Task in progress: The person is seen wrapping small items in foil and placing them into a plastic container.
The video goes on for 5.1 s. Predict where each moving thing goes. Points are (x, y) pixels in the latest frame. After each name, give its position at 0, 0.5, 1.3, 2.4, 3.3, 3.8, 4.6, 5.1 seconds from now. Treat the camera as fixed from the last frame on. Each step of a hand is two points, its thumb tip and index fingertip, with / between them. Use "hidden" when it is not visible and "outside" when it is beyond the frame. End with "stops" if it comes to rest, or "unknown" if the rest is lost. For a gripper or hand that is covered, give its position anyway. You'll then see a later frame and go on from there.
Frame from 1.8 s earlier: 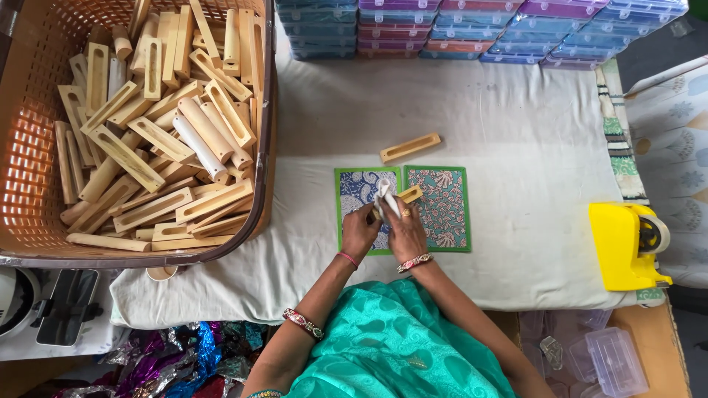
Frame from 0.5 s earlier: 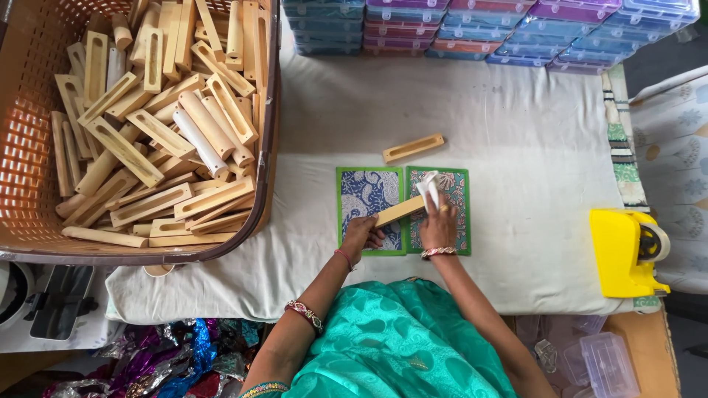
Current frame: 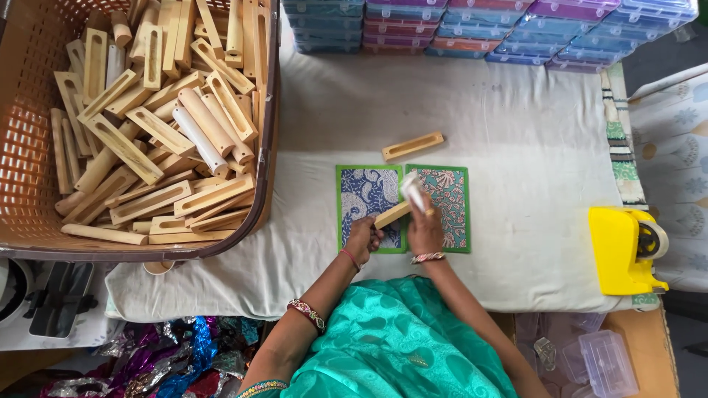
slotted wooden block: (396, 212) (404, 207) (394, 204) stops
white cloth: (414, 191) (376, 213) (412, 196) (384, 221) (397, 192) (411, 182) (389, 208) (422, 182)
right hand: (416, 222)/(410, 196) (387, 243)/(375, 221) (423, 214)/(416, 189) (396, 234)/(385, 214) (403, 220)/(398, 191) (408, 203)/(413, 171) (395, 229)/(391, 198) (429, 197)/(421, 180)

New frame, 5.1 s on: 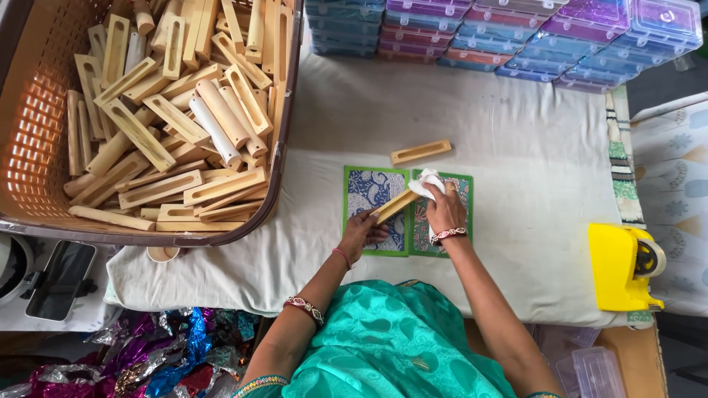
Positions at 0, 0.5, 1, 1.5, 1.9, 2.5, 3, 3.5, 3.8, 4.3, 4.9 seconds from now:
white cloth: (426, 185) (389, 210) (415, 195) (417, 214) (409, 206) (396, 214) (405, 204) (401, 209) (385, 209) (420, 206) (417, 210)
left hand: (376, 213)/(382, 211) (385, 227)/(382, 207) (384, 225)/(382, 206) (396, 214)/(394, 195) (402, 219)/(400, 206) (392, 218)/(389, 196) (392, 215)/(391, 196) (389, 212)/(388, 197) (373, 214)/(375, 203) (371, 215)/(362, 187) (369, 223)/(354, 202)
right hand: (433, 200)/(425, 183) (395, 222)/(387, 214) (417, 209)/(408, 197) (415, 216)/(414, 199) (407, 203)/(405, 192) (407, 194)/(402, 187) (410, 189)/(411, 186) (402, 188)/(402, 185) (383, 209)/(378, 193) (418, 202)/(416, 189) (419, 207)/(415, 193)

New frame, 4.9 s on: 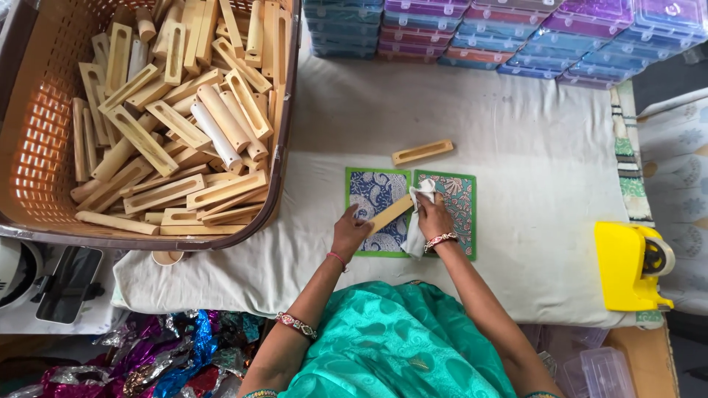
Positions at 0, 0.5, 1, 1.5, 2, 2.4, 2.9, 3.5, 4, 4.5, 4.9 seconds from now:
slotted wooden block: (391, 212) (392, 210) (358, 178) (343, 174) stops
slotted wooden block: (423, 151) (423, 151) (423, 151) (422, 146) (436, 192) (428, 205) (426, 208) (423, 209) stops
white cloth: (419, 210) (393, 216) (457, 233) (458, 231) (459, 231) (436, 228) (451, 220) (443, 226) (407, 218) (442, 218) (424, 208)
left hand: (371, 225)/(357, 204) (373, 222)/(370, 191) (343, 194)/(340, 180) (402, 180)/(395, 152) (401, 202)/(402, 190) (398, 226)/(396, 208) stops
right hand: (422, 207)/(417, 193) (391, 223)/(385, 204) (465, 224)/(467, 212) (462, 218)/(470, 211) (462, 220)/(471, 211) (438, 221)/(441, 209) (446, 213)/(444, 203) (435, 217)/(432, 207) (402, 231)/(402, 217) (441, 208)/(445, 195) (418, 214)/(417, 202)

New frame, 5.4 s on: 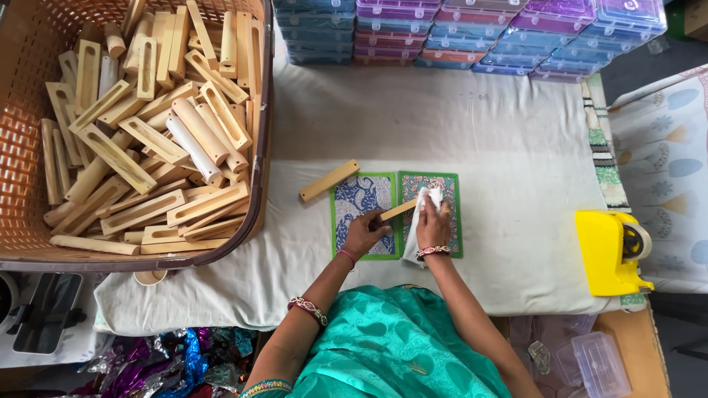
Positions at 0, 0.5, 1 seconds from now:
white cloth: (421, 218) (425, 215) (395, 211)
left hand: (389, 228)/(386, 213) (385, 221)/(382, 212) (377, 219)/(374, 205)
right hand: (423, 209)/(426, 193) (427, 206)/(425, 189) (398, 226)/(394, 205)

